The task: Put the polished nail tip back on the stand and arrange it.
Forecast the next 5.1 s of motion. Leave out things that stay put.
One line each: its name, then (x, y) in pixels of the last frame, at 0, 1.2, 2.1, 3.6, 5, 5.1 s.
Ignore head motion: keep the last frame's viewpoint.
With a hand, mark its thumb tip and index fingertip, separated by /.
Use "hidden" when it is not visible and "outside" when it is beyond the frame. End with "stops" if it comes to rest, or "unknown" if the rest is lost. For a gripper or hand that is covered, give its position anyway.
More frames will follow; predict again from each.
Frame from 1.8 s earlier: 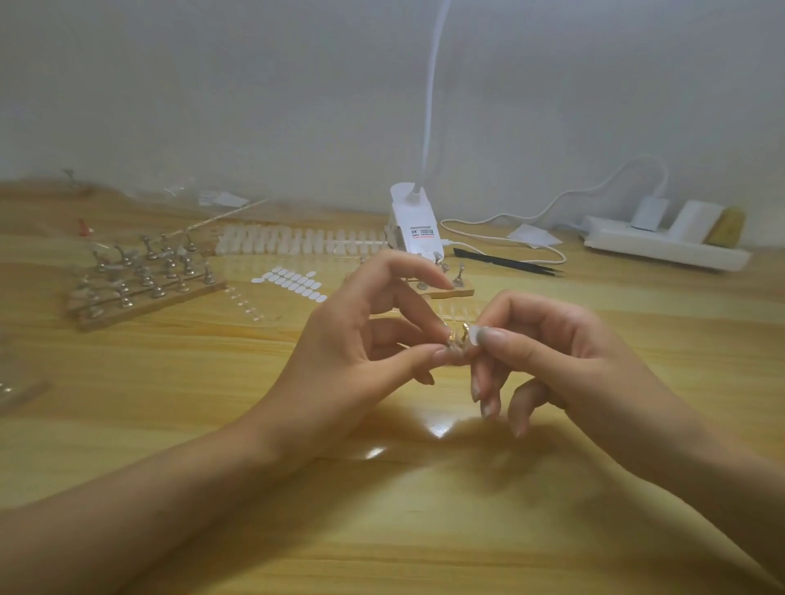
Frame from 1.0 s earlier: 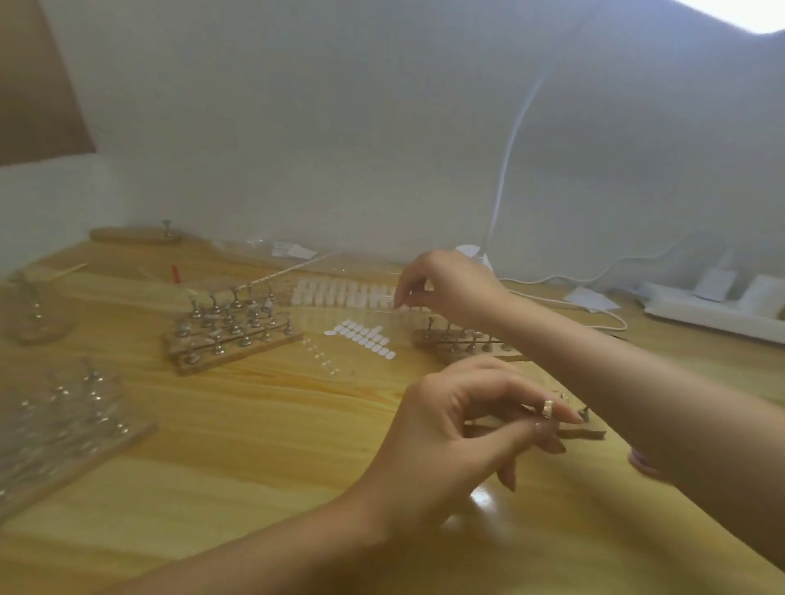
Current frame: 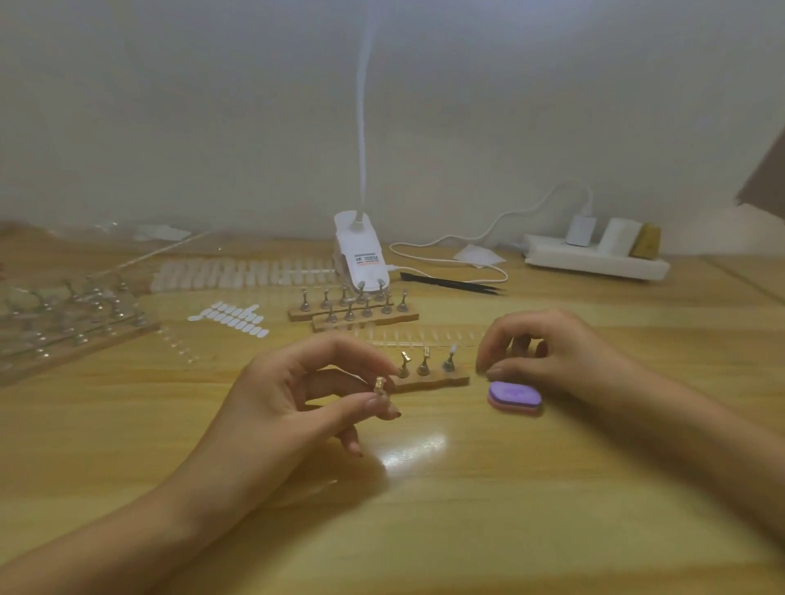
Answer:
metal nail tip holder peg: (380, 389) (397, 380) (404, 395) hidden (357, 379) (357, 379)
clear nail tip: hidden (481, 348) (407, 390) hidden (359, 365) (359, 365)
strip of clear nail tips: (423, 340) (423, 340) (423, 340) (423, 340) (384, 347) (382, 354)
left hand: (387, 406)/(396, 386) (390, 398)/(391, 393) (401, 413)/(401, 407) (412, 430)/(403, 426) (331, 342)/(316, 330) (327, 340)/(320, 334)
right hand: (486, 375)/(484, 373) (482, 355)/(484, 349) (411, 392)/(407, 376) (387, 415)/(382, 378) (487, 330)/(456, 294) (484, 335)/(452, 300)

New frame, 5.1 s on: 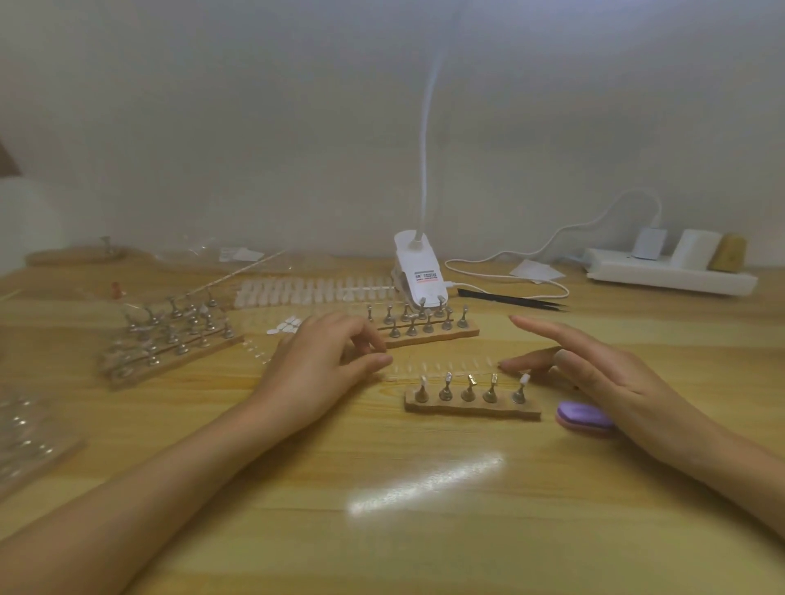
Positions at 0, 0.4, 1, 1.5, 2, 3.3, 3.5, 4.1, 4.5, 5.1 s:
purple and pink nail buffer: (585, 416) (585, 416) (585, 416) (585, 416) (589, 418) (491, 457) (486, 465) (495, 445) (496, 441) (508, 445)
strip of clear nail tips: (445, 369) (443, 370) (439, 360) (456, 367) (492, 366) stops
clear nail tip: hidden hidden hidden hidden hidden (473, 420) (467, 415) (472, 414) (481, 437) (477, 421)
left hand: (393, 354)/(386, 348) (394, 367)/(383, 361) (375, 338)/(366, 345) (415, 393)/(406, 392) (411, 410)/(401, 404) (481, 427)/(472, 423) (477, 421)/(465, 413) (479, 412)/(468, 411) (488, 435)/(460, 429) (486, 426)/(468, 416)
right hand: (551, 352)/(515, 317) (550, 353)/(511, 331) (532, 367)/(500, 354) (525, 430)/(499, 336) (574, 435)/(559, 399) (477, 436)/(467, 376) (474, 452)/(474, 401) (478, 441)/(471, 403) (476, 449)/(478, 413) (484, 440)/(480, 405)

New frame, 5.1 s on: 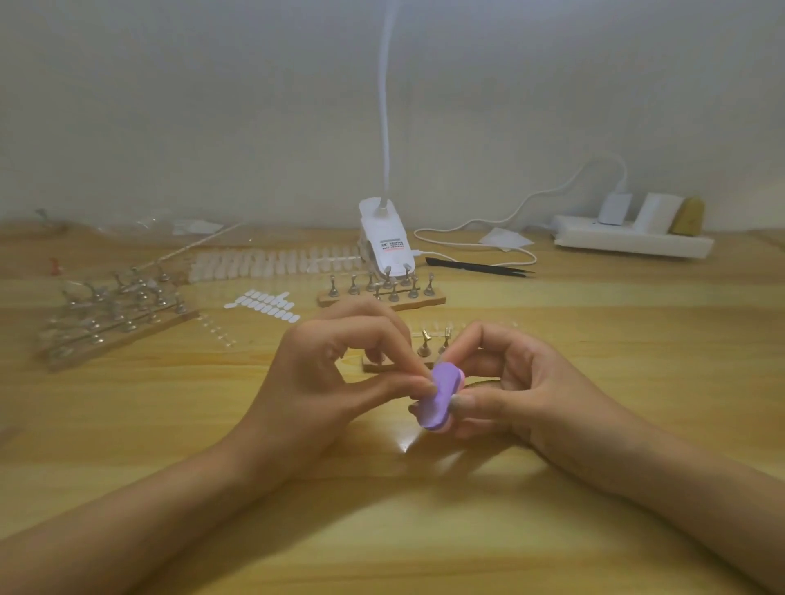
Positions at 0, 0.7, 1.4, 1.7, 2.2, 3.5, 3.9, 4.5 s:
purple and pink nail buffer: (440, 396) (443, 386) (467, 386) (466, 365) (463, 369) (446, 406) (466, 357) (460, 380)
left hand: (444, 388)/(426, 380) (427, 373)/(415, 374) (450, 391)/(435, 391) (438, 384)/(421, 386) (443, 389)/(433, 384) (440, 374)/(424, 378) (446, 377)/(426, 383) (444, 386)/(431, 392)
right hand: (441, 402)/(438, 368) (443, 395)/(454, 364) (444, 377)/(457, 362) (455, 395)/(451, 354) (450, 379)/(444, 377) (427, 402)/(439, 403) (449, 360)/(458, 379) (443, 372)/(454, 392)

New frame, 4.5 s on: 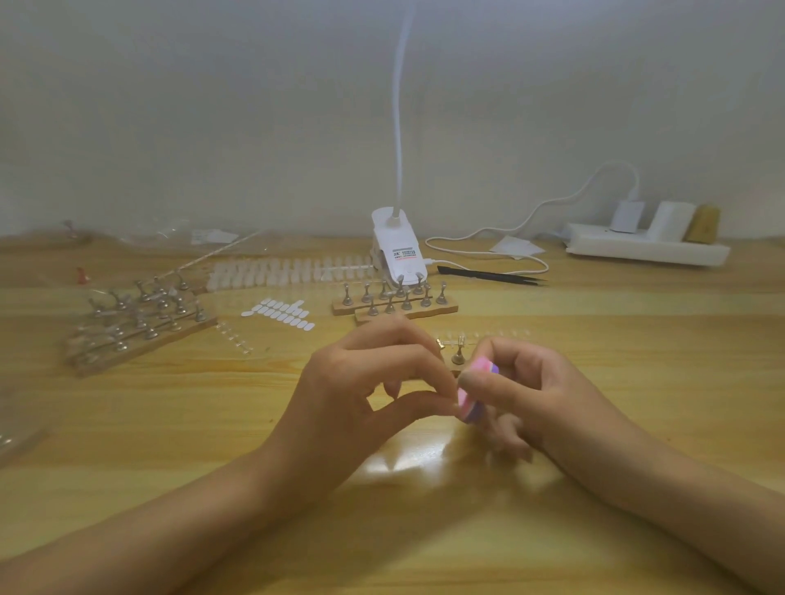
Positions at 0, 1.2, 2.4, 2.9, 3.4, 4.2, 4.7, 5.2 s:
purple and pink nail buffer: (476, 389) (474, 405) (479, 379) (470, 403) (463, 417) (477, 368) (479, 372) (469, 397)
clear nail tip: (460, 402) (459, 389) (463, 393) (457, 386) (454, 390) (461, 391) (460, 388) (458, 384)
right hand: (459, 381)/(469, 400) (454, 395)/(471, 405) (479, 373)/(471, 390) (461, 384)/(463, 400) (454, 386)/(460, 399) (476, 365)/(466, 382) (469, 358)/(468, 384) (460, 380)/(461, 392)

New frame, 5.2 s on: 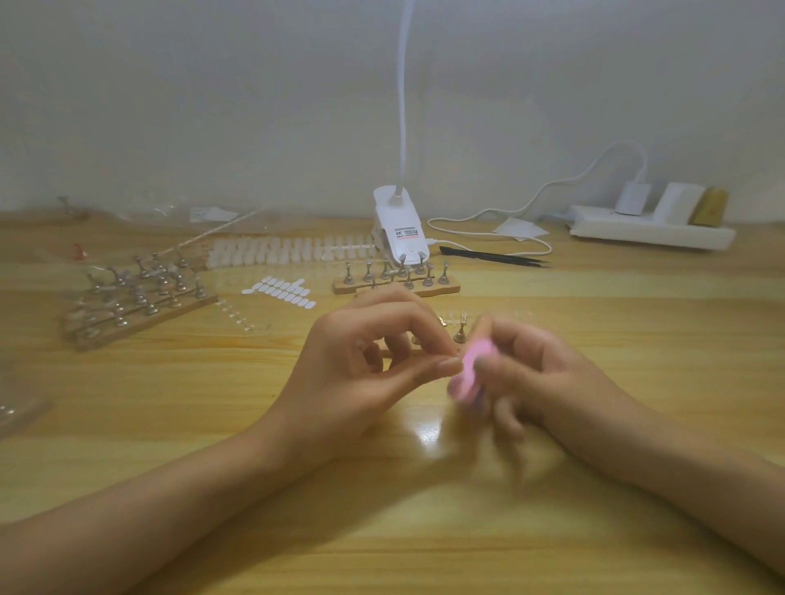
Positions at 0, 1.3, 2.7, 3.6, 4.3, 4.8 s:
purple and pink nail buffer: (472, 372) (467, 365) (457, 383) (470, 386) (468, 400) (468, 403)
right hand: (464, 353)/(464, 368) (459, 371)/(466, 372) (455, 384)/(457, 383) (458, 360)/(460, 381) (451, 377)/(460, 391) (457, 369)/(463, 387)

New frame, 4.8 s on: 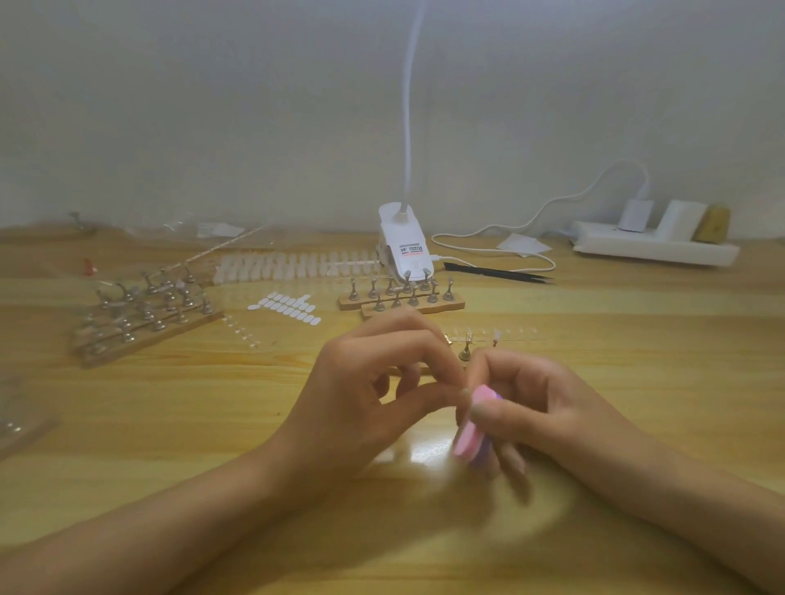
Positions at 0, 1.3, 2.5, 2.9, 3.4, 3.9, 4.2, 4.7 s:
purple and pink nail buffer: (476, 424) (482, 385) (480, 386) (479, 388) (482, 377) (480, 385) (465, 415) (482, 369)
right hand: (465, 391)/(470, 407) (477, 374)/(475, 395) (485, 373)/(471, 390) (465, 371)/(468, 386) (470, 376)/(473, 387) (469, 376)/(473, 387) (458, 383)/(463, 393) (471, 356)/(469, 374)

